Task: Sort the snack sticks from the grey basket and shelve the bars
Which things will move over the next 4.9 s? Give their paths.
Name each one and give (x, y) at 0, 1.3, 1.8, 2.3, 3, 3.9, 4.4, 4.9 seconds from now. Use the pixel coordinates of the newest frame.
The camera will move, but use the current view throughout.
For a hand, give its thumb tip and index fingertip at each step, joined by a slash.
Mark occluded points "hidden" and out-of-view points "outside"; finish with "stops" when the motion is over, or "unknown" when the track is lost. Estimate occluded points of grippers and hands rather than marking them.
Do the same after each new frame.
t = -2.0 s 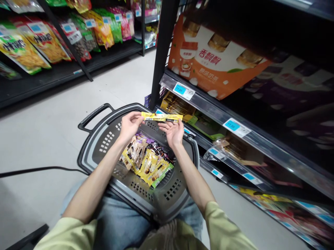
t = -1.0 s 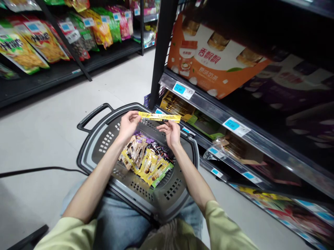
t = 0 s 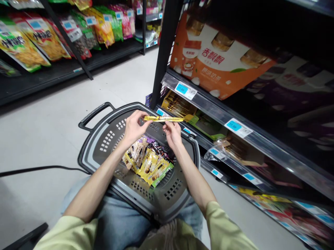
yellow snack stick packet: (163, 119) (163, 118) (160, 119) (159, 118) (170, 115) (169, 120) (169, 120) (161, 121)
left hand: (152, 120)/(150, 118) (156, 137)/(158, 137) (159, 135)/(158, 131) (158, 135)/(158, 132) (159, 129)/(157, 129) (155, 129)/(156, 127) (159, 130)/(159, 129) (149, 121)/(149, 120)
right hand: (166, 121)/(169, 120) (160, 122)/(161, 122) (158, 124)/(160, 122) (154, 129)/(160, 122) (163, 122)/(166, 118) (163, 122)/(167, 119) (165, 120)/(164, 120) (172, 118)/(171, 119)

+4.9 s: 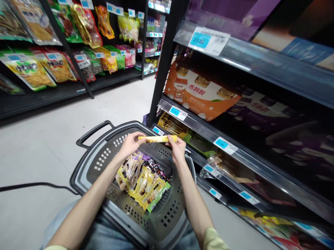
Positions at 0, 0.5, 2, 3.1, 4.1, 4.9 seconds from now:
yellow snack stick packet: (158, 139) (184, 132) hidden hidden hidden hidden
left hand: (147, 139)/(146, 138) (144, 138)/(145, 137) (141, 164)/(142, 163) (137, 158)/(137, 156) (145, 139)/(143, 138) (144, 134)/(142, 134)
right hand: (168, 136)/(167, 137) (193, 133)/(189, 135) (174, 128)/(179, 125) (152, 171)/(149, 172) (148, 132)/(149, 126) (144, 139)/(143, 131)

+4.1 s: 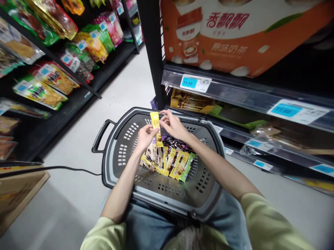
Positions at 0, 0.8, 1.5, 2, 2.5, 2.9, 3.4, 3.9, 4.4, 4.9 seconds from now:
yellow snack stick packet: (157, 128) (158, 129) (162, 120) (155, 119) (158, 119) (158, 120) (158, 121) stops
right hand: (160, 122)/(159, 113) (158, 130)/(154, 121) (161, 124)/(162, 118) (159, 126)/(164, 117) stops

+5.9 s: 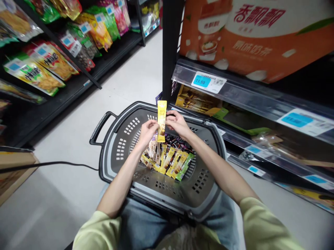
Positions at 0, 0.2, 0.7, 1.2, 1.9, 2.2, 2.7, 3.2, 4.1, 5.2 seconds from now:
yellow snack stick packet: (162, 121) (161, 121) (161, 124) (161, 124) (162, 126) (161, 127) (162, 128) (162, 131) (167, 121) (160, 117)
right hand: (164, 123)/(167, 114) (163, 123)/(167, 115) (164, 123)/(166, 115) (163, 123)/(167, 115) (164, 122)/(167, 115) (163, 124)/(165, 117) (163, 122)/(166, 115) (163, 123)/(164, 118) (172, 108)/(174, 113) (161, 123)/(168, 116)

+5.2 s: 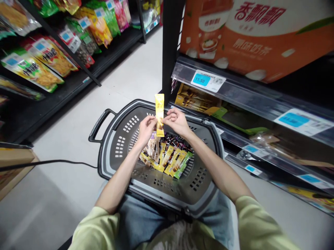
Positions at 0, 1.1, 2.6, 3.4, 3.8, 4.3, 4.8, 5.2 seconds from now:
yellow snack stick packet: (160, 115) (161, 112) (175, 111) (175, 112) (170, 111) (170, 112) (173, 114) (171, 117)
left hand: (158, 119)/(158, 121) (166, 128)/(157, 123) (160, 118)/(159, 120) (159, 118)/(158, 118) (155, 117)/(153, 114) (156, 118)/(153, 115) (158, 119)/(155, 116) (161, 120)/(161, 118)
right hand: (161, 121)/(167, 115) (162, 117)/(172, 117) (165, 113)/(166, 116) (161, 121)/(163, 115) (164, 113)/(163, 114) (163, 116)/(163, 115) (164, 118)/(170, 113) (161, 122)/(164, 115)

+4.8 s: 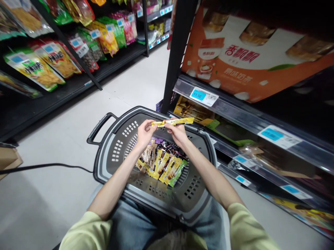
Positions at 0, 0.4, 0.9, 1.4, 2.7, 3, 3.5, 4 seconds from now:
yellow snack stick packet: (172, 122) (171, 124) (170, 126) (170, 120) (166, 124) (183, 114) hidden hidden
left hand: (158, 125)/(156, 123) (161, 127)/(161, 125) (160, 128)/(160, 127) (157, 123)/(159, 123) (153, 121)/(149, 121) (153, 121)/(152, 121) (152, 122)/(153, 119) (156, 122)/(157, 120)
right hand: (164, 125)/(170, 121) (161, 129)/(164, 123) (160, 129)/(164, 127) (169, 117)/(169, 118) (164, 129)/(162, 122) (182, 118)/(179, 112) (194, 112)/(189, 104) (186, 110)/(186, 103)

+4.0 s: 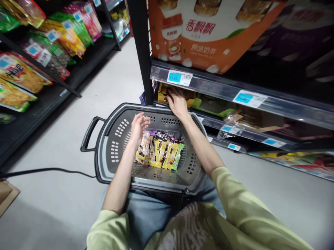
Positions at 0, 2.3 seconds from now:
grey shopping basket: (152, 149) (160, 155)
left hand: (143, 115)/(143, 113) (189, 176)/(184, 169)

